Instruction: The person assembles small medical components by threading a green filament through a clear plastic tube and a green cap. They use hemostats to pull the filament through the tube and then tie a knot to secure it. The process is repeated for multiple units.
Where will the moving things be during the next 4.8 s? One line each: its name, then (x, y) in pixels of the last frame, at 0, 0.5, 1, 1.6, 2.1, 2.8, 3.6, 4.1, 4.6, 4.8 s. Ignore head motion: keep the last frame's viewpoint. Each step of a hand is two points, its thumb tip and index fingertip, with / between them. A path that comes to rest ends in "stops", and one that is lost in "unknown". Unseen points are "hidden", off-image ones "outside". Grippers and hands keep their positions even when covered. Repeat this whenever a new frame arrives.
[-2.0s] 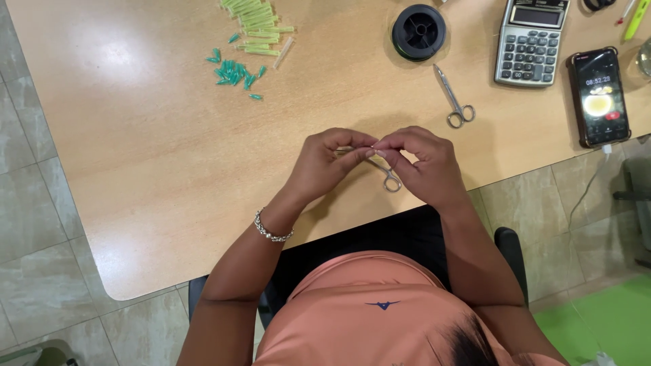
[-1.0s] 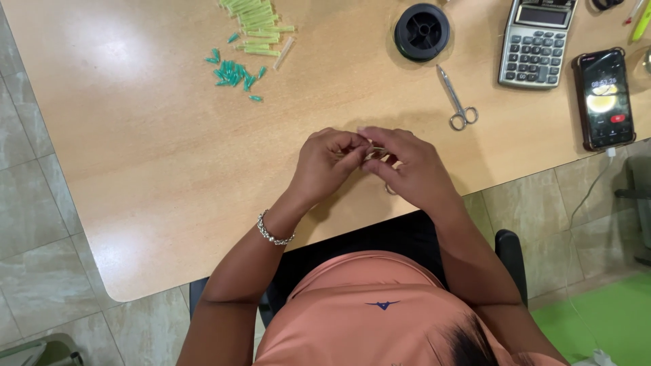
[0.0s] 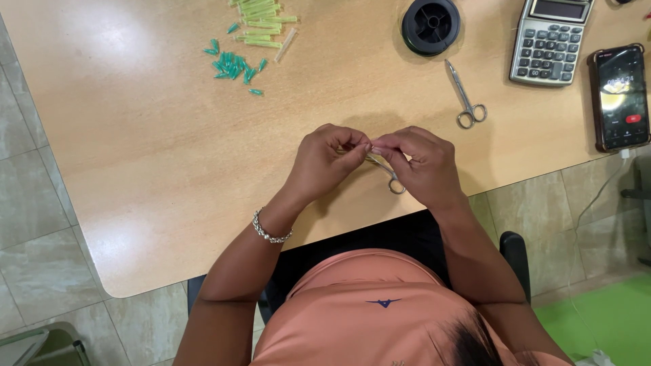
yellow-hub needle with filament: (369, 147) (367, 146) (370, 146) (366, 145) (372, 144) (323, 103) (364, 37) (342, 63) stops
clear plastic needle cap: (286, 45) (286, 45) (286, 45) (286, 45) (286, 45) (286, 45) (331, 42) (330, 69) stops
left hand: (367, 148)/(368, 146) (365, 146)/(368, 144) (368, 143)/(370, 142) (369, 144)/(372, 143) (369, 145)/(370, 144) (321, 104)/(323, 105) (325, 49)/(322, 45) (330, 73)/(335, 63) stops
right hand: (377, 144)/(376, 144) (354, 160)/(363, 120) (364, 159)/(367, 122) (355, 158)/(363, 126) (370, 147)/(370, 135) (326, 94)/(329, 97) (371, 29)/(372, 32) (347, 55)/(349, 58) stops

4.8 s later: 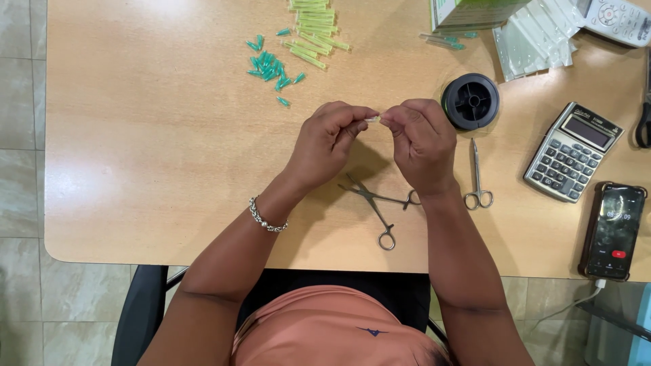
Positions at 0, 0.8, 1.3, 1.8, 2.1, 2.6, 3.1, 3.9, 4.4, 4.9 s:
yellow-hub needle with filament: (377, 119) (371, 121) (370, 123) (382, 123) (378, 127) (376, 134) (374, 131) (374, 127) stops
clear plastic needle cap: (369, 120) (362, 124) (366, 126) (370, 128) (365, 131) hidden hidden (363, 132) stops
left hand: (365, 121)/(375, 115) (360, 123)/(369, 120) (357, 124)/(369, 124) (360, 127)/(375, 118) (369, 134)/(378, 127) (365, 136)/(367, 141) (373, 132)/(377, 135) (368, 129)/(373, 132) (366, 127)/(371, 127) (366, 128)/(371, 126)
right hand: (384, 112)/(385, 114) (376, 118)/(376, 119) (369, 126)/(372, 116) (379, 134)/(390, 108) (378, 131)/(382, 119) (370, 146)/(376, 129) (370, 137)/(373, 129) (373, 124)/(383, 117) stops

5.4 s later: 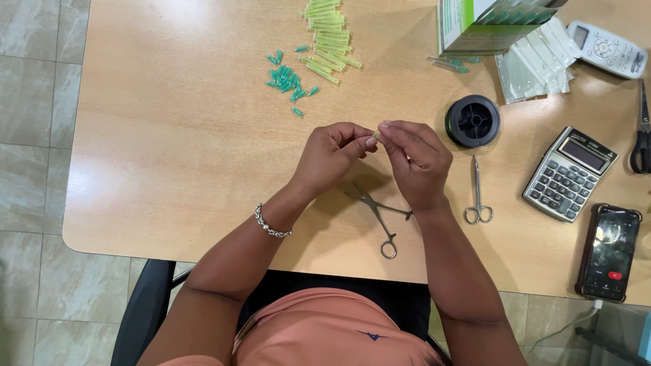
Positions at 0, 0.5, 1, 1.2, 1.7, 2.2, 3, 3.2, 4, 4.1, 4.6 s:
black spool of green line: (472, 121) (472, 121) (472, 121) (472, 121) (472, 121) (472, 121) (472, 121) (472, 121) (470, 146) (468, 156) (535, 170)
yellow-hub needle with filament: (376, 134) (353, 95) (318, 54) stops
clear plastic needle cap: (368, 140) (344, 96) (319, 40) stops
green-hub needle: hidden hidden hidden hidden (437, 85) (416, 111) (376, 161) (365, 166) stops
left hand: (370, 139)/(375, 137) (351, 97)/(353, 92) (412, 69)/(410, 71) (444, 81)/(447, 77) (429, 91)/(434, 75) (360, 152)/(358, 145) (316, 140)/(324, 135) (319, 142)/(328, 134) (413, 146)/(407, 118) (430, 137)/(432, 119) (453, 193)/(455, 146)
right hand: (378, 134)/(380, 129) (398, 122)/(395, 113) (416, 120)/(411, 112) (432, 113)/(427, 104) (441, 110)/(438, 100) (367, 143)/(378, 145) (381, 162)/(389, 164) (373, 169)/(385, 163) (440, 171)/(521, 113) (439, 185)/(523, 125) (593, 207)/(569, 147)

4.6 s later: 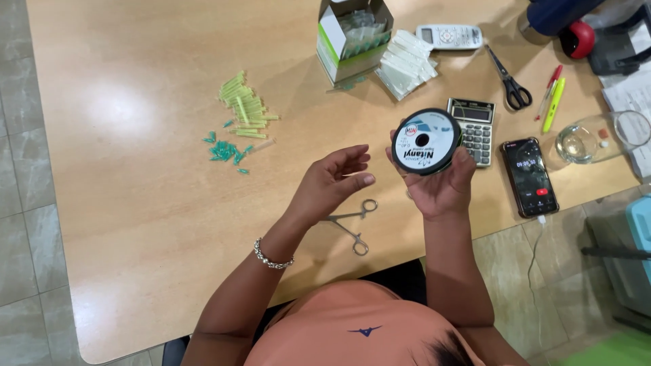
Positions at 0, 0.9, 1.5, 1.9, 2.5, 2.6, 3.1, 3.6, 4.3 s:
black spool of green line: (425, 141) (410, 163) (426, 189) (366, 210) (364, 179) (372, 166) (388, 141) (380, 151) (381, 147)
left hand: (372, 182)/(363, 148) (320, 165)/(330, 162) (166, 140)/(177, 139) unknown
right hand: (462, 152)/(434, 118) (426, 156)/(404, 139) (436, 168)/(396, 169) (360, 197)/(351, 180) (366, 172)/(372, 153) (378, 159)/(385, 143) (388, 149)/(372, 143) (382, 154)/(367, 150) (397, 147)/(377, 146)

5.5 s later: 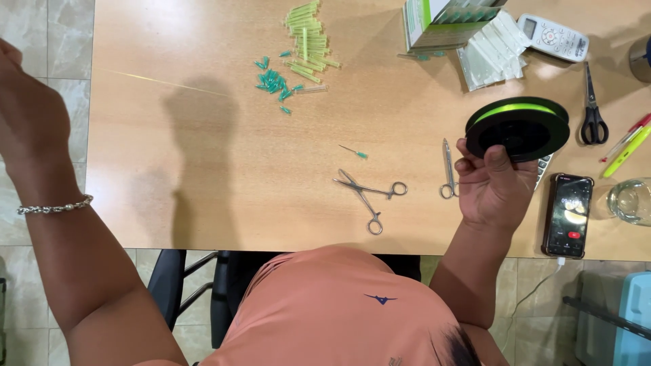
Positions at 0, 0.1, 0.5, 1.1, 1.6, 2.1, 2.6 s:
black spool of green line: (517, 129) (518, 131) (500, 129) (487, 126) (499, 123) (467, 110) (465, 112)
right hand: (490, 144)/(501, 129) (490, 146)/(504, 128) (475, 140)/(490, 125) (461, 132)/(475, 134) (475, 126)/(496, 128) (459, 117)/(477, 117) (457, 177)/(494, 159)

